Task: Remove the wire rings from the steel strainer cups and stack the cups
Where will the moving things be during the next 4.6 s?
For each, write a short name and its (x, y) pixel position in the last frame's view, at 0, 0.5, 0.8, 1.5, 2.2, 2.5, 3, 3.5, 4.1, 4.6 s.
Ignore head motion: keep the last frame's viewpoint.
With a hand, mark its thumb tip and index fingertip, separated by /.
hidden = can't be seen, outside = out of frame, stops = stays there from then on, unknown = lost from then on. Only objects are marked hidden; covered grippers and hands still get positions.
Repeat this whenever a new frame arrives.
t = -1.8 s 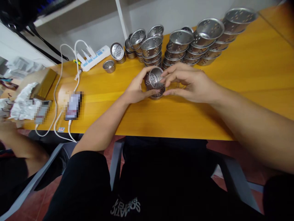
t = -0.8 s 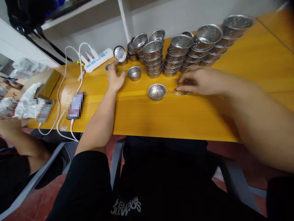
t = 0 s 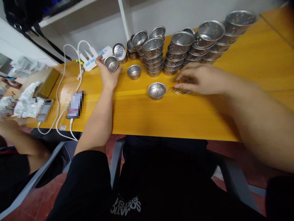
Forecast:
perforated steel strainer cup: (112, 64) (158, 81) (157, 85) (157, 86) (130, 63) (125, 62) (133, 67) stops
left hand: (125, 63)/(104, 56) (165, 97)/(158, 69) (165, 103)/(165, 77) (164, 104)/(162, 79) (138, 73)/(125, 49) (132, 69)/(120, 53) (137, 74)/(128, 59) (138, 75)/(130, 62) (160, 106)/(159, 80) (164, 102)/(161, 82)
right hand: (174, 86)/(176, 84) (164, 92)/(151, 85) (164, 96)/(159, 94) (164, 97)/(163, 93) (177, 87)/(180, 84) (176, 90)/(180, 86) (174, 89)/(175, 86) (174, 90)/(175, 86) (173, 84)/(170, 82) (162, 95)/(154, 96)

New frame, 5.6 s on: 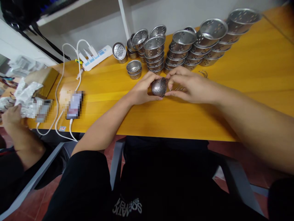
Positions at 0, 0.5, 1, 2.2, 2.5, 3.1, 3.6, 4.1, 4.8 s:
perforated steel strainer cup: (159, 87) (148, 70) (122, 58) (133, 63) stops
left hand: (164, 104)/(162, 81) (151, 83)/(145, 61) (128, 64)/(117, 53) (138, 71)/(130, 59) (125, 60)/(125, 54) (125, 60)/(110, 43) (121, 61)/(110, 46) (128, 59)/(111, 48) (131, 57)/(114, 46)
right hand: (165, 94)/(161, 91) (174, 88)/(176, 82) (174, 91)/(179, 88) (174, 92)/(177, 88) (174, 92)/(178, 88) (175, 91)/(177, 87) stops

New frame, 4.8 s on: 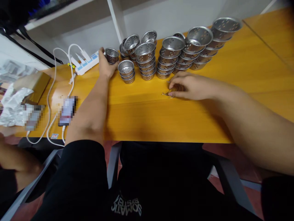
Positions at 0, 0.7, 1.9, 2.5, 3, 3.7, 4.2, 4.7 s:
nested steel strainer cups: (112, 56) (91, 47) (155, 90) (153, 88) (155, 89) (152, 84) (113, 60) (122, 64)
left hand: (124, 62)/(107, 51) (85, 41)/(90, 44) (165, 100)/(162, 75) (162, 100)/(159, 78) (161, 102)/(160, 78) (155, 86)/(153, 78) (118, 66)/(107, 58) (127, 70)/(118, 62)
right hand: (168, 95)/(169, 91) (168, 95)/(168, 92) (162, 96)/(154, 100) (162, 95)/(166, 93) (164, 95)/(167, 90) (166, 93)/(168, 89) (167, 94)/(165, 92) (167, 94)/(166, 92)

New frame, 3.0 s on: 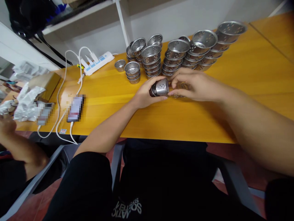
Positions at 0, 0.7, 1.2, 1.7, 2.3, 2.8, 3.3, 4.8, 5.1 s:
nested steel strainer cups: (160, 88) (157, 83) (121, 61) (129, 65) (133, 64) (119, 54) (130, 58) (133, 58) (133, 58)
left hand: (165, 102)/(165, 79) (160, 86)/(158, 78) (125, 66)/(115, 59) (133, 71)/(125, 63) (133, 69)/(121, 57) (124, 53)/(117, 45) (137, 61)/(130, 54) unknown

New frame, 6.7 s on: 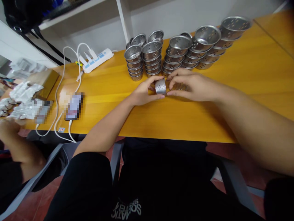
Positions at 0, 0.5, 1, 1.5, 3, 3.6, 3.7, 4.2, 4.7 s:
perforated steel strainer cup: (160, 87) (159, 90) (152, 86) (150, 91) (150, 91) (150, 91) (150, 91) (169, 88) (161, 97)
nested steel strainer cups: hidden hidden hidden hidden (116, 56) (115, 77) (120, 82) (151, 86) (141, 82)
left hand: (165, 98)/(163, 79) (163, 103)/(163, 80) (152, 96)/(153, 80) (124, 53)/(120, 62) (127, 67)/(116, 52) (120, 89)/(116, 71) (124, 95)/(123, 76) (152, 102)/(155, 79) (148, 92)/(143, 74)
right hand: (167, 95)/(165, 92) (165, 96)/(169, 93) (174, 94)/(176, 91) (172, 93)/(172, 92) (173, 92)/(175, 91) (173, 92)/(174, 90) (173, 92)/(174, 90) (174, 88)/(170, 84) (170, 93)/(165, 90)

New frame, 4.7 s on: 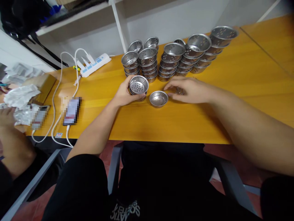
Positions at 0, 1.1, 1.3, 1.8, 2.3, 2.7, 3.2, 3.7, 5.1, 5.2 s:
nested steel strainer cups: (139, 86) (152, 88) (154, 89) (145, 84) (146, 83) (151, 90) (138, 83) (138, 81) (150, 91) (150, 91)
perforated steel strainer cup: hidden hidden hidden hidden hidden (158, 88) (161, 94) (159, 94) (163, 93) (163, 93)
left hand: (146, 96)/(140, 78) (153, 95)/(157, 78) (152, 93)/(158, 77) (152, 97)/(145, 72) (149, 96)/(143, 70) (152, 107)/(156, 76) (151, 93)/(139, 62) (149, 89)/(138, 61) (157, 104)/(159, 76) (155, 106)/(159, 76)
right hand: (167, 96)/(162, 93) (158, 97)/(160, 94) (160, 98)/(163, 94) (171, 92)/(172, 88) (174, 96)/(176, 92) (160, 102)/(151, 96) (165, 103)/(161, 103) (162, 103)/(158, 104) (157, 103)/(156, 95) (157, 103)/(159, 94)

